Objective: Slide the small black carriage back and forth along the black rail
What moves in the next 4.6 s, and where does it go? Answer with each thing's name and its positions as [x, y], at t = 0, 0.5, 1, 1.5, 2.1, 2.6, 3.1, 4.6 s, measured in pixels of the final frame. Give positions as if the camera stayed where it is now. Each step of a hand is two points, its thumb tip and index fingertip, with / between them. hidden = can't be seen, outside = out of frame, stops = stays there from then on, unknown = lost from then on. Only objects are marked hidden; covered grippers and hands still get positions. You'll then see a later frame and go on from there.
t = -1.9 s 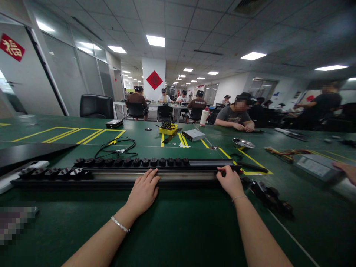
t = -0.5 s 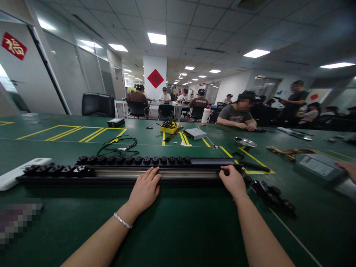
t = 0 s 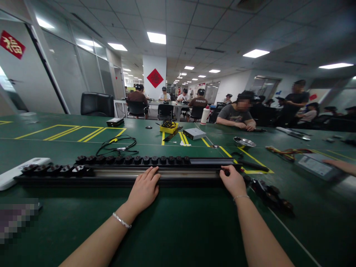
right hand: [222, 171]/[222, 168] [223, 171]/[223, 168] [222, 171]/[223, 168] [223, 171]/[224, 169] [224, 171]/[225, 169] [224, 171]/[225, 169] [226, 171]/[226, 169] [226, 171]/[229, 167]

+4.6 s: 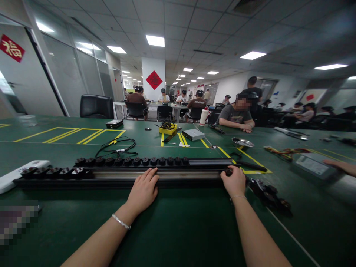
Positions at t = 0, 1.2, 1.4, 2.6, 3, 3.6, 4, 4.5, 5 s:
small black carriage: [228, 173] [230, 173] [230, 173] [233, 173] [233, 173] [234, 172] [235, 173] [237, 172] [240, 172]
right hand: [224, 172]/[228, 168] [225, 172]/[229, 171] [225, 172]/[229, 171] [228, 172]/[232, 170] [229, 172]/[232, 170] [230, 172]/[233, 170] [230, 172]/[234, 170] [233, 173]/[236, 170] [236, 172]/[239, 170]

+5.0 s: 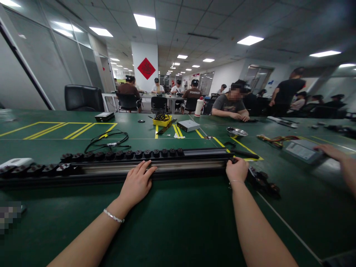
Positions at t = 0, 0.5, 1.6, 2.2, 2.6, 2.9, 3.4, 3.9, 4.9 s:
small black carriage: [234, 160] [235, 160] [238, 162] [244, 164] hidden hidden hidden hidden hidden
small black carriage: [75, 169] [75, 169] [75, 169] [75, 169] [75, 169] [75, 169] [74, 169] [74, 169] [85, 168]
left hand: [149, 178]/[156, 167] [149, 179]/[156, 168] [148, 179]/[156, 168] [148, 179]/[156, 168] [149, 179]/[156, 168] [150, 178]/[156, 166] [92, 161]/[80, 156] [79, 164]/[59, 164] [94, 165]/[81, 163]
right hand: [230, 161]/[233, 158] [231, 161]/[234, 158] [234, 162]/[237, 158] [240, 164]/[242, 160] [236, 161]/[243, 154] [193, 160]/[192, 152] [186, 164]/[183, 159] stops

